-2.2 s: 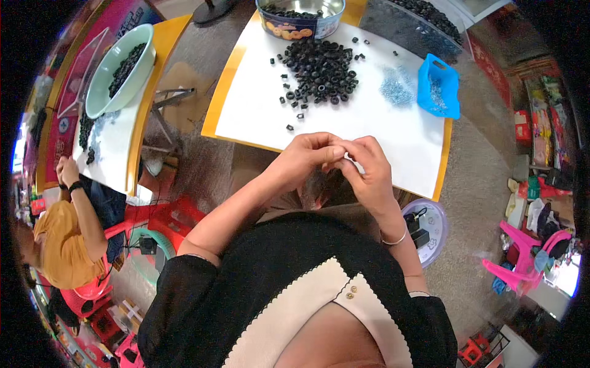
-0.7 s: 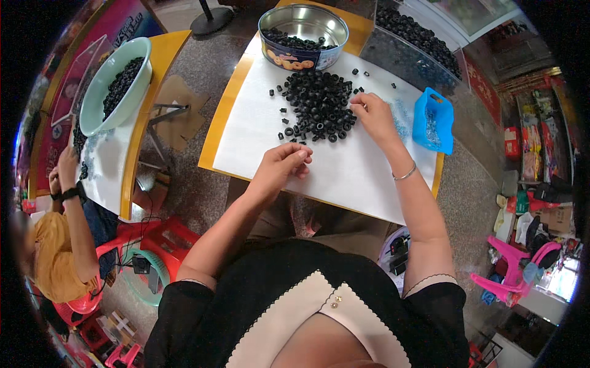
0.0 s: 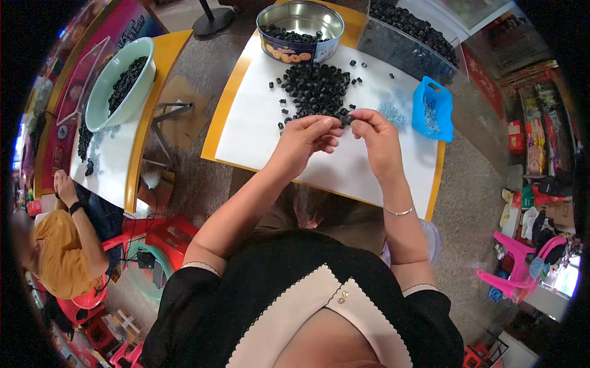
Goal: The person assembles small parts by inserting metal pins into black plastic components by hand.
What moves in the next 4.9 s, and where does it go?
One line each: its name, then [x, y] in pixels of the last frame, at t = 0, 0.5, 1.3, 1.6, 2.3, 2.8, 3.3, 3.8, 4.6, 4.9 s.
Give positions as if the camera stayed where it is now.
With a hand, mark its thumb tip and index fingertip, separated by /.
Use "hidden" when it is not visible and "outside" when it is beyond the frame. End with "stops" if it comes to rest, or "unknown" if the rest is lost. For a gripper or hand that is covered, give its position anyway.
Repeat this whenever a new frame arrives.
black plastic ring cap: [347, 120] [345, 146] [339, 155] [348, 150] [335, 162] [324, 153] [335, 140] [339, 155] [345, 157] [345, 157]
small black plastic insert: hidden hidden hidden hidden hidden [353, 111] [345, 140] [348, 148] [351, 158] hidden
left hand: [329, 119]/[337, 123] [339, 144]/[348, 141] [334, 151]/[341, 150] [343, 148]/[349, 145] [327, 159]/[339, 157] [316, 151]/[327, 149] [326, 137]/[335, 133] [335, 151]/[341, 150] [337, 153]/[346, 150] [340, 155]/[348, 152]
right hand: [355, 122]/[352, 114] [352, 149]/[352, 141] [382, 136]/[386, 135] [363, 160]/[363, 159] [354, 149]/[354, 150] [356, 103]/[358, 102] [352, 141]/[350, 137] [348, 161]/[349, 156] [358, 164]/[358, 155] [356, 165]/[354, 159]

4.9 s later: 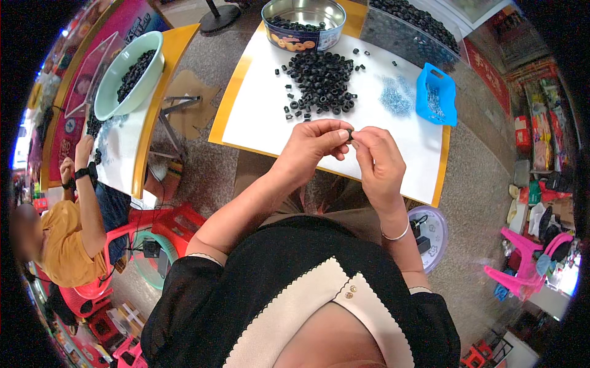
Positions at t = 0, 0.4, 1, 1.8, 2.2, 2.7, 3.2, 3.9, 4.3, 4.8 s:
black plastic ring cap: hidden hidden hidden hidden [327, 103] [341, 105] [343, 128] [337, 146] [337, 146] [375, 161]
left hand: [345, 132]/[352, 131] [351, 135]/[358, 138] [348, 134]/[356, 138] [335, 136]/[343, 140] [311, 138]/[319, 140] [312, 118]/[319, 120] [335, 124]/[345, 123] [333, 140]/[341, 141] [332, 141]/[341, 143] [374, 156]/[378, 160]
right hand: [360, 143]/[358, 136] [357, 142]/[359, 133] [354, 148]/[353, 130] [396, 8]/[402, 4] [330, 106]/[329, 98] [337, 111]/[339, 102] [358, 141]/[358, 130] [411, 121]/[414, 119] [407, 133]/[408, 131] [404, 145]/[407, 137]

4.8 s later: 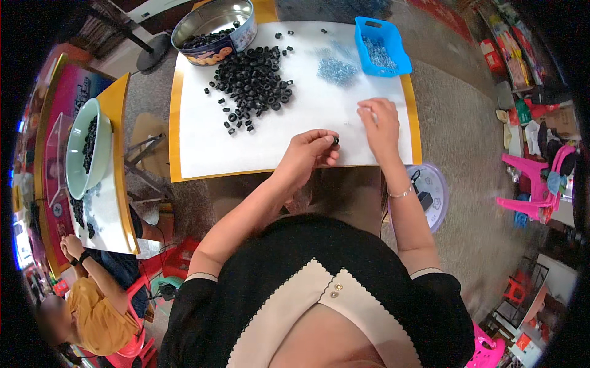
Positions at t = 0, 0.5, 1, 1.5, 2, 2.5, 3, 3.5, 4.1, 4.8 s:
black plastic ring cap: [336, 141] [331, 136] [329, 156] [308, 153] [270, 166] [249, 154] [268, 148] [269, 151] hidden hidden
small black plastic insert: [250, 128] [250, 128] [250, 128] [250, 128] [250, 129] [258, 129] [267, 151] hidden hidden hidden
left hand: [331, 137]/[339, 139] [325, 132]/[332, 130] [324, 153]/[334, 154] [300, 150]/[311, 147] [262, 166]/[275, 160] [243, 154]/[255, 146] [259, 147]/[271, 139] [265, 149]/[273, 142] [281, 158]/[293, 160] [280, 151]/[292, 151]
right hand: [363, 112]/[363, 102] [343, 139]/[342, 136] [337, 154]/[340, 147] [351, 98]/[352, 94] [264, 131]/[259, 125] [267, 130]/[265, 125] [277, 150]/[274, 144] [278, 155]/[273, 149] [284, 168]/[284, 155] [286, 165]/[282, 148]

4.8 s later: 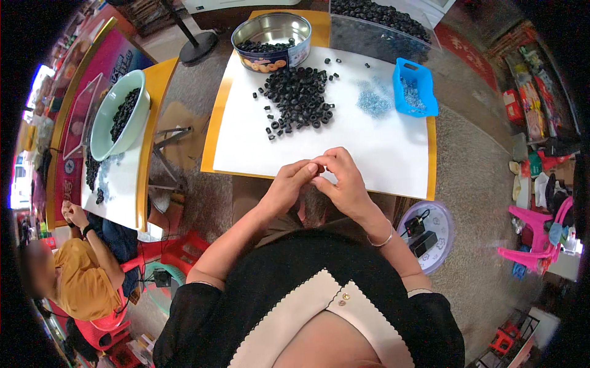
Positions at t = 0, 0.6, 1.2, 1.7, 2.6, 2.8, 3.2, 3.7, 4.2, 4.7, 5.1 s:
black plastic ring cap: hidden hidden hidden hidden hidden hidden hidden hidden hidden [295, 116] [307, 126]
left hand: [314, 164]/[323, 167] [320, 171]/[328, 173] [323, 163]/[334, 169] [329, 168]/[340, 161] [329, 161]/[340, 160] [332, 162]/[341, 164] [335, 165]/[346, 165] [327, 161]/[338, 155] [305, 156]/[318, 157] [286, 157]/[296, 157] [291, 139]/[300, 137]
right hand: [317, 178]/[317, 162] [333, 176]/[324, 164] [327, 178]/[325, 162] [350, 161]/[333, 155] [341, 170]/[341, 159] [341, 172]/[340, 158] [338, 167]/[332, 148] [339, 164]/[334, 152] [420, 9]/[420, 4] [300, 116]/[297, 108] [310, 134]/[307, 122]

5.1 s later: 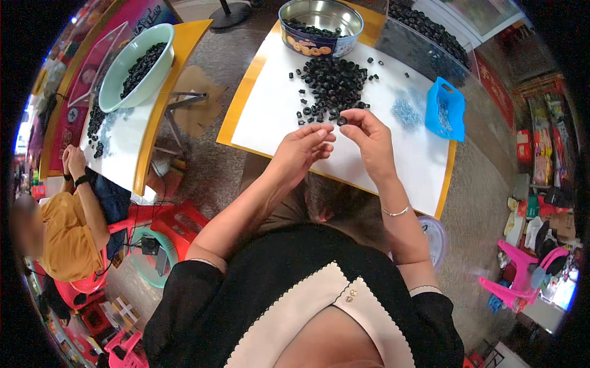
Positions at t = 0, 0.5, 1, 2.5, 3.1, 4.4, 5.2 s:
black plastic ring cap: [342, 121] [354, 145] [357, 152] [368, 156] [336, 162] [339, 147] [342, 150]
left hand: [324, 130]/[332, 130] [347, 142]/[355, 138] [354, 158]/[356, 144] [366, 157]/[373, 153] [331, 160]/[340, 158] [334, 146]/[341, 142] [339, 149]/[346, 145]
right hand: [344, 129]/[343, 116] [362, 154]/[363, 144] [365, 159]/[366, 151] [378, 162]/[383, 161] [354, 137]/[356, 137] [351, 154]/[350, 146] [350, 158]/[351, 151]

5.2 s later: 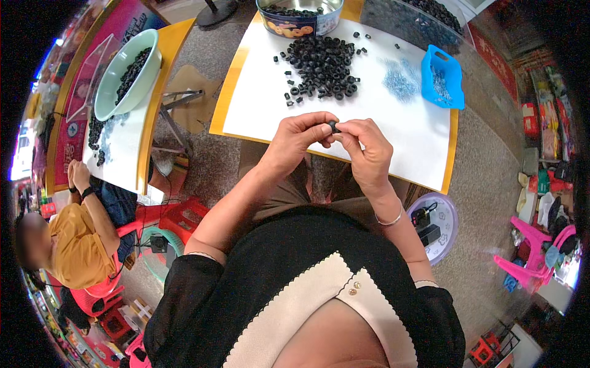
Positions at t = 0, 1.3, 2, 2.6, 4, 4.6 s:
black plastic ring cap: [332, 126] hidden [456, 8] hidden hidden hidden
black plastic ring cap: hidden hidden hidden [344, 91] [349, 120] [356, 123]
left hand: [328, 126]/[336, 121] [340, 123]/[347, 130] [338, 121]/[346, 123] [314, 130]/[323, 132] [342, 117]/[350, 114] [352, 128]/[355, 119]
right hand: [341, 133]/[341, 126] [348, 138]/[345, 120] [460, 9]/[459, 10] [347, 97]/[345, 92] [361, 125]/[361, 117] [362, 131]/[363, 120]

